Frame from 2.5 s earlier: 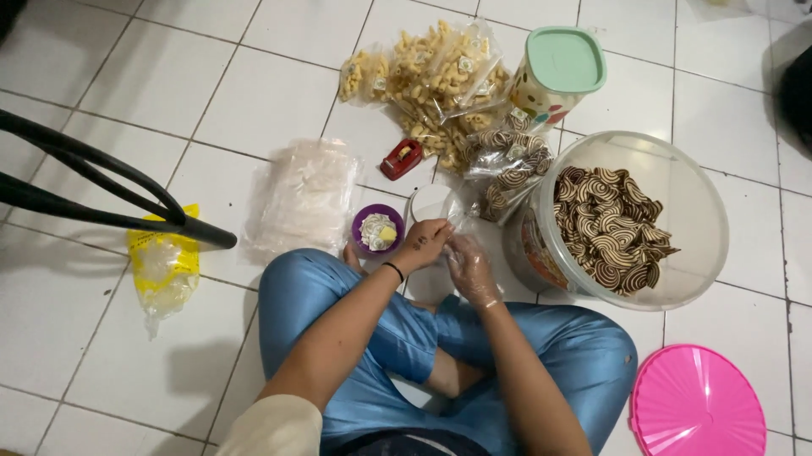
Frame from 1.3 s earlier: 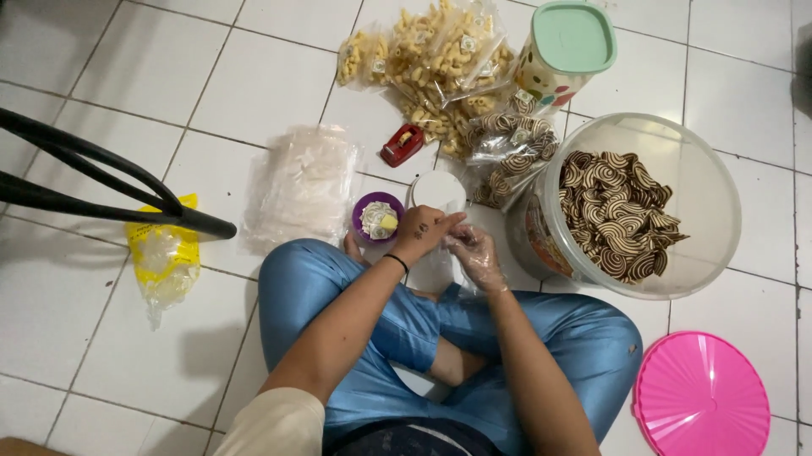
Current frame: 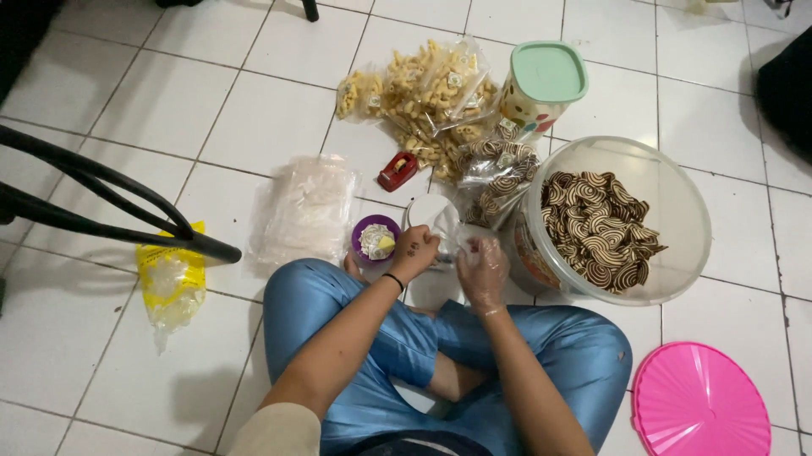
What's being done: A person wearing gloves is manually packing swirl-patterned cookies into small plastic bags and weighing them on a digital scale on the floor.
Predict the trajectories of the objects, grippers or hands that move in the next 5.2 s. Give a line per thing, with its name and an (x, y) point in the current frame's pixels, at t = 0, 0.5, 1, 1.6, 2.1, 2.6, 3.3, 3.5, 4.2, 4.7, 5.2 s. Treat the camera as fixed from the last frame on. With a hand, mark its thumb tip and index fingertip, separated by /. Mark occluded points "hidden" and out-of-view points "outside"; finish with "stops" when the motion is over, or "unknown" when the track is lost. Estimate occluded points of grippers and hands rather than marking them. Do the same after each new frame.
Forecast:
small clear plastic bag: (450, 238) (445, 243) (446, 242) (442, 238) (440, 234) (442, 224) (456, 231) (459, 230) (450, 236) (449, 235) (448, 229)
left hand: (435, 239)/(428, 249) (439, 232)/(436, 249) (436, 229)/(435, 263) (439, 245)/(430, 267) (447, 254)/(434, 267) (445, 242)/(438, 261) (450, 264)/(437, 272) (454, 267)/(442, 273) (454, 276)/(454, 269) (464, 283)/(468, 276) (439, 223)/(427, 214)
right hand: (460, 253)/(468, 243) (450, 260)/(451, 231) (449, 253)/(451, 239) (449, 262)/(442, 249) (452, 266)/(443, 239) (452, 261)/(444, 249) (455, 263)/(459, 227) (458, 242)/(441, 256) (444, 276)/(444, 257) (469, 236)/(459, 231) (473, 228)/(443, 228)

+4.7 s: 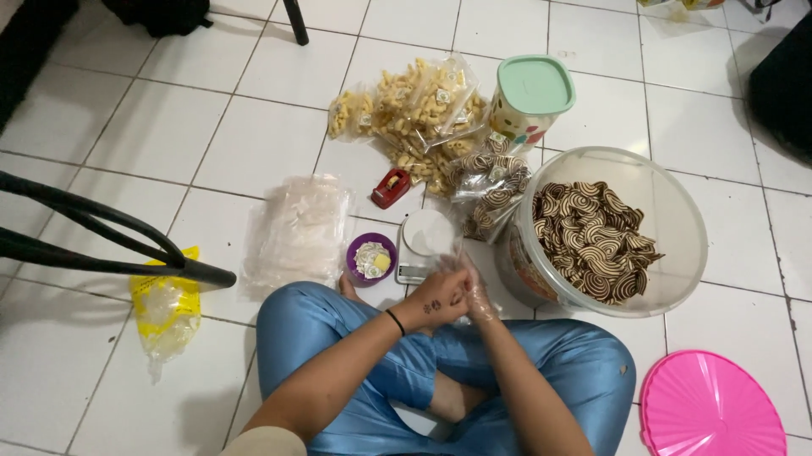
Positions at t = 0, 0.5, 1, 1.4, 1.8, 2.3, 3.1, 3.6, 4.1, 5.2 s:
small clear plastic bag: (445, 250) (444, 244) (438, 262) (447, 274) (448, 279) (458, 267) (461, 257) (426, 253) (410, 258) (421, 248)
left hand: (462, 298)/(467, 291) (435, 239)/(423, 230) (430, 234)/(435, 247) (435, 238)/(441, 242) (434, 239)/(444, 245) (423, 232)/(432, 240) (426, 240)/(436, 244) (427, 243)/(427, 249) (430, 244)/(435, 246) (422, 246)/(428, 248)
right hand: (466, 250)/(456, 245) (469, 242)/(440, 242) (442, 262)/(434, 241) (441, 269)/(435, 246) (439, 271)/(435, 239) (458, 277)/(453, 252) (496, 265)/(483, 242) (528, 264)/(537, 235) (559, 269)/(526, 253) (519, 274)/(515, 257)

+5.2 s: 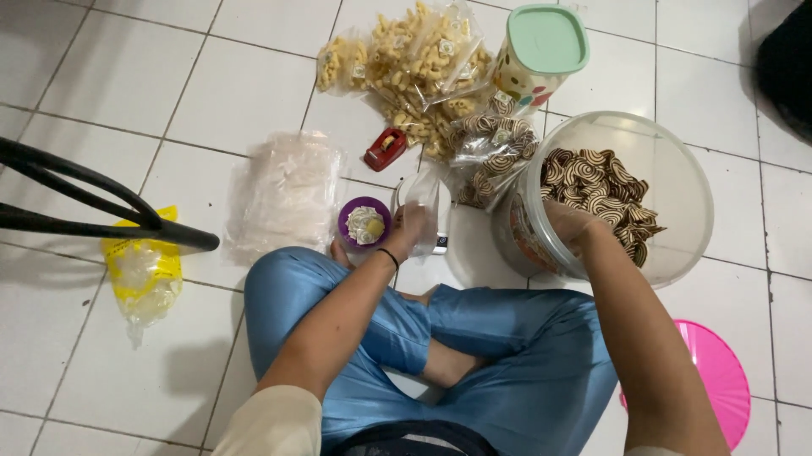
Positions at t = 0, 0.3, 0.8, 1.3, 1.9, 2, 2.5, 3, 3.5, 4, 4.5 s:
small clear plastic bag: (417, 210) (426, 211) (434, 209) (440, 213) (445, 224) (451, 222) (455, 211) (463, 214) (464, 217) (454, 201) (457, 201)
handful of swirl-patterned cookies: hidden hidden (598, 192) (591, 186) (456, 228) (453, 231) (440, 222) (444, 226) (442, 220) (431, 208) (429, 215)
left hand: (418, 208)/(424, 210) (427, 207)/(430, 217) (426, 212)/(433, 215) (428, 211)/(432, 220) (432, 212)/(438, 217) (438, 214)/(442, 218) (449, 227)/(449, 205) (440, 192)/(456, 203) (441, 192)/(447, 207) (426, 183)/(433, 202) (422, 184)/(429, 203)
right hand: (523, 242)/(518, 224) (532, 232)/(530, 215) (582, 201)/(584, 184) (564, 190)/(565, 174) (471, 228)/(463, 220) (470, 229)/(460, 222) (454, 217)/(459, 168) (473, 190)/(467, 187) (496, 180)/(488, 184) (540, 177)/(547, 165) (536, 194)/(541, 185)

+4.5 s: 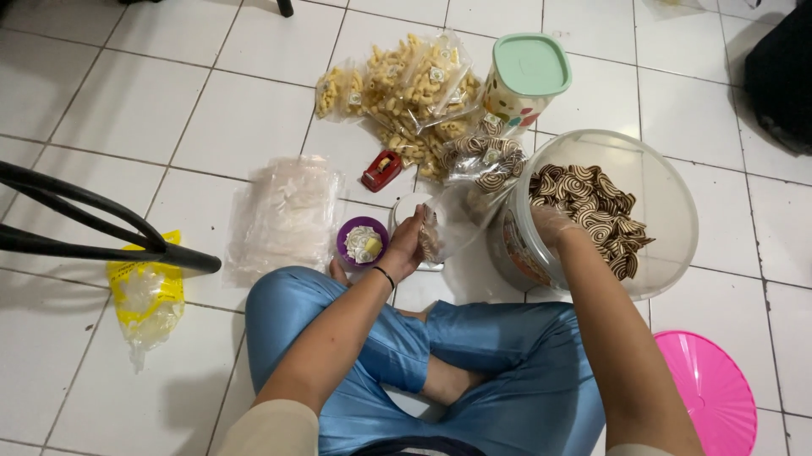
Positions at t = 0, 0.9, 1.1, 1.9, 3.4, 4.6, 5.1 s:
small clear plastic bag: (454, 220) (458, 224) (464, 226) (465, 236) (464, 231) (463, 228) (437, 223)
handful of swirl-patterned cookies: (428, 234) (434, 246) (439, 246) (438, 247) (443, 242) (435, 249) (422, 242)
handful of swirl-patterned cookies: hidden hidden hidden hidden (455, 233) (463, 258) (448, 241)
left hand: (421, 205)/(428, 222) (429, 214)/(439, 225) (432, 216)/(444, 224) (434, 219)/(444, 226) (437, 211)/(441, 225) (436, 218)/(442, 228) (427, 217)/(431, 218)
right hand: (530, 212)/(535, 203) (555, 253)/(553, 250) (518, 221)/(521, 223) (500, 235)/(507, 232) (466, 231)/(453, 213) (485, 205)/(497, 183) (455, 226)/(452, 225)

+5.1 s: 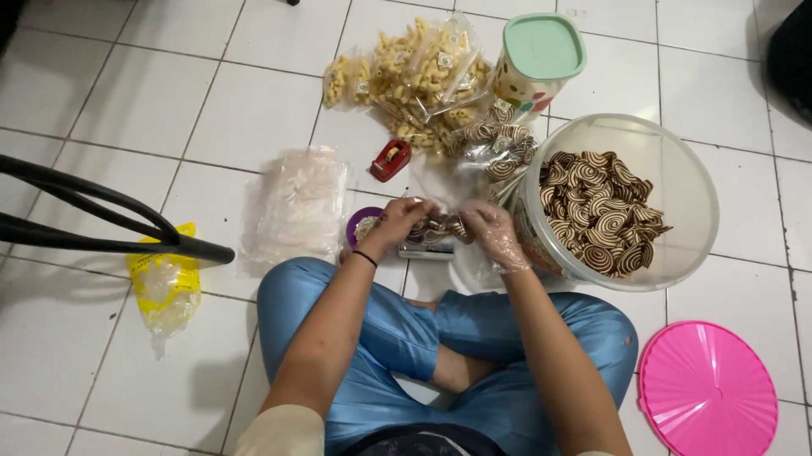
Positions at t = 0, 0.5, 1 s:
left hand: (433, 204)/(437, 205) (406, 187)/(414, 195) (404, 197)/(405, 198)
right hand: (461, 213)/(458, 212) (468, 197)/(467, 202) (459, 202)/(468, 194)

